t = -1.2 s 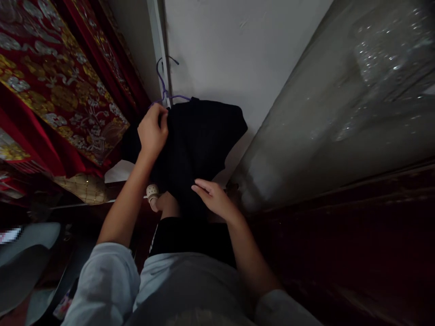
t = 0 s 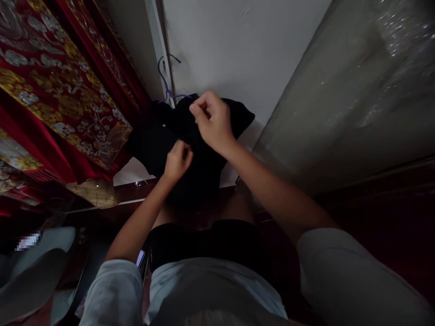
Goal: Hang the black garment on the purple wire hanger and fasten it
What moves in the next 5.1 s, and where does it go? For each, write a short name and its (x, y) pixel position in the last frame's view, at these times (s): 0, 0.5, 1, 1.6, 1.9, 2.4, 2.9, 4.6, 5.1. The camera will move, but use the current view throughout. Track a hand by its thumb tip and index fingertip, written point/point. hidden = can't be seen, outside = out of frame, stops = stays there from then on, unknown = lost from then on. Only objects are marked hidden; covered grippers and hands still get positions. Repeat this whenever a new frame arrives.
black garment: (194, 156) (204, 150) (184, 168) (187, 205) (185, 225) (194, 190) (198, 180) (200, 155) (206, 139)
left hand: (189, 150)/(190, 152) (167, 117)/(154, 118) (139, 132)/(135, 133) (187, 189)/(184, 184) (179, 194)/(181, 182) (171, 192)/(168, 207) (165, 203)/(170, 205) (148, 101)/(147, 112) (150, 109)/(142, 121)
right hand: (189, 105)/(192, 113) (283, 82)/(274, 97) (217, 145)/(223, 149) (177, 175)/(174, 185) (193, 229)/(180, 228) (205, 149)/(195, 147) (199, 128)/(190, 119) unknown

